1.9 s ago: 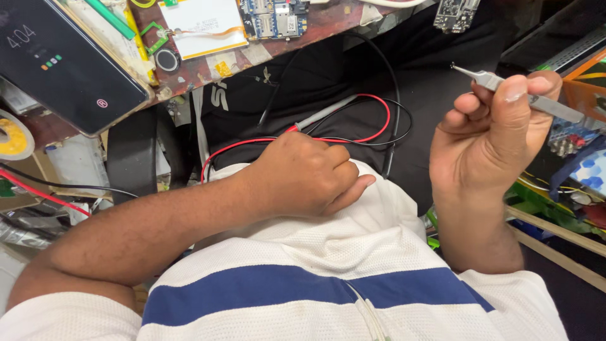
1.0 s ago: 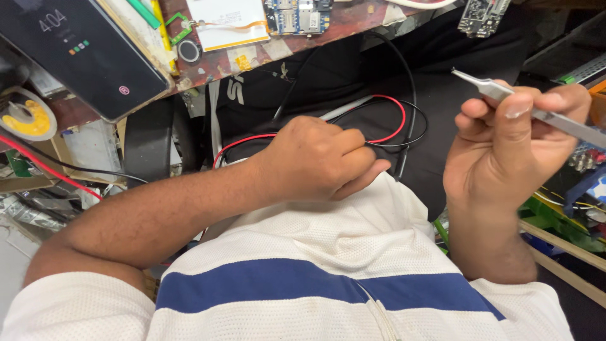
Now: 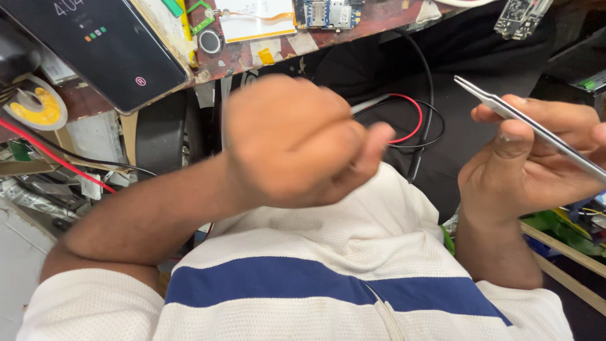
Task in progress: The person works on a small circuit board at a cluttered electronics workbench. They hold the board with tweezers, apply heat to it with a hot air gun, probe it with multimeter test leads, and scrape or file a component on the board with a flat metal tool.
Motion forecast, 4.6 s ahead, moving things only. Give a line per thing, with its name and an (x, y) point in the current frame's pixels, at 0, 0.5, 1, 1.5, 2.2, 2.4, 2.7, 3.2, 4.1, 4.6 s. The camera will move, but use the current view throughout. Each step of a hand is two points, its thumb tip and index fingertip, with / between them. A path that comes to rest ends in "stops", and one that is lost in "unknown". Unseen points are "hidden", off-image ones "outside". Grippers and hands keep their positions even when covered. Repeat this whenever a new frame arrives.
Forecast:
metal tweezers: (538, 131) (448, 195) (401, 182) (239, 57) (278, 69) (292, 141) (331, 206) (336, 191) (337, 195) (333, 197)
left hand: (370, 127)/(341, 138) (377, 120)/(398, 104) (366, 129)/(375, 110) (349, 77)/(333, 48) (370, 107)/(353, 79) (376, 134)/(363, 105) (389, 160)/(381, 134) (396, 160)/(384, 128) (391, 156)/(385, 127) (398, 155)/(388, 123)
right hand: (512, 125)/(599, 116) (409, 126)/(429, 141) (386, 139)/(387, 131) (362, 140)/(388, 113) (400, 121)/(401, 110) (404, 129)/(394, 125) (396, 136)/(387, 132) (387, 144)/(379, 137) (387, 143)/(378, 139) (390, 142)/(381, 134)

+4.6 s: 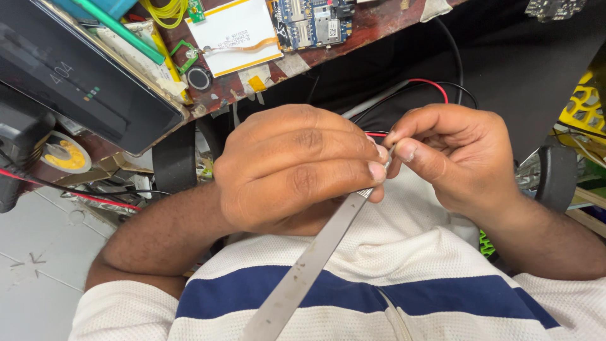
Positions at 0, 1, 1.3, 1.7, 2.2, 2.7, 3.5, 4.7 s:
metal tweezers: (324, 246) (300, 239) (313, 235) (311, 233) (273, 255) (358, 238) (357, 246) (382, 219)
left hand: (399, 190)/(381, 163) (381, 190)/(369, 167) (389, 188)/(379, 167) (384, 186)/(378, 162) (371, 199)/(353, 174) (384, 165)/(395, 160) (396, 173)/(396, 161) (378, 156)/(387, 143)
right hand: (405, 148)/(395, 140) (411, 149)/(393, 137) (408, 148)/(399, 144) (412, 148)/(400, 142) (429, 128)/(413, 131) (435, 142)/(419, 145) (445, 143)/(425, 161) (427, 142)/(421, 131)

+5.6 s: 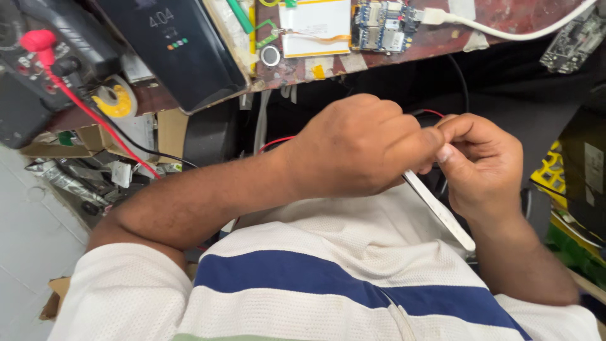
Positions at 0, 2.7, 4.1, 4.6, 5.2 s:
metal tweezers: (426, 196) (426, 217) (427, 213) (458, 172) (442, 153)
left hand: (428, 153)/(434, 139) (398, 189)/(403, 177) (407, 194)/(412, 180) (435, 179)/(427, 162) (440, 171)/(446, 154)

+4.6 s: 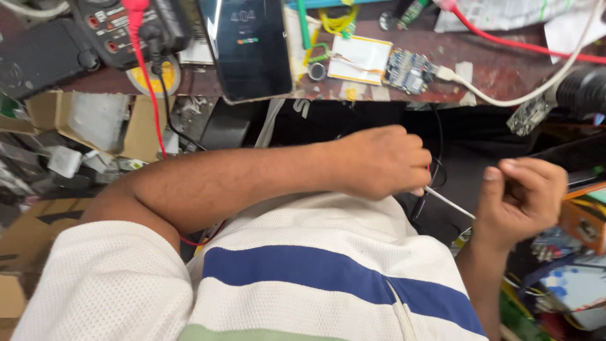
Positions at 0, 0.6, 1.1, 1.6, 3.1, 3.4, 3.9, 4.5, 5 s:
metal tweezers: (437, 196) (426, 180) (409, 180) (381, 150) (414, 117) (419, 118) (410, 119) (417, 131) (413, 191)
white USB cable: (526, 99) (526, 99) (526, 99) (526, 99) (545, 89) (547, 88) (558, 85) (544, 85) (520, 99)
left hand: (418, 200)/(414, 185) (425, 193)/(432, 180) (425, 199)/(421, 184) (414, 123)/(385, 125) (412, 92)/(398, 88) (416, 90)/(402, 87) (409, 95)/(392, 89) (411, 98)/(403, 94) (437, 210)/(436, 180)
right hand: (491, 165)/(505, 167) (408, 190)/(420, 186) (406, 186)/(413, 180) (443, 136)/(453, 128) (446, 89)/(443, 76) (447, 88)/(445, 76) (461, 79)/(461, 64) (460, 94)/(465, 93) (421, 167)/(439, 141)

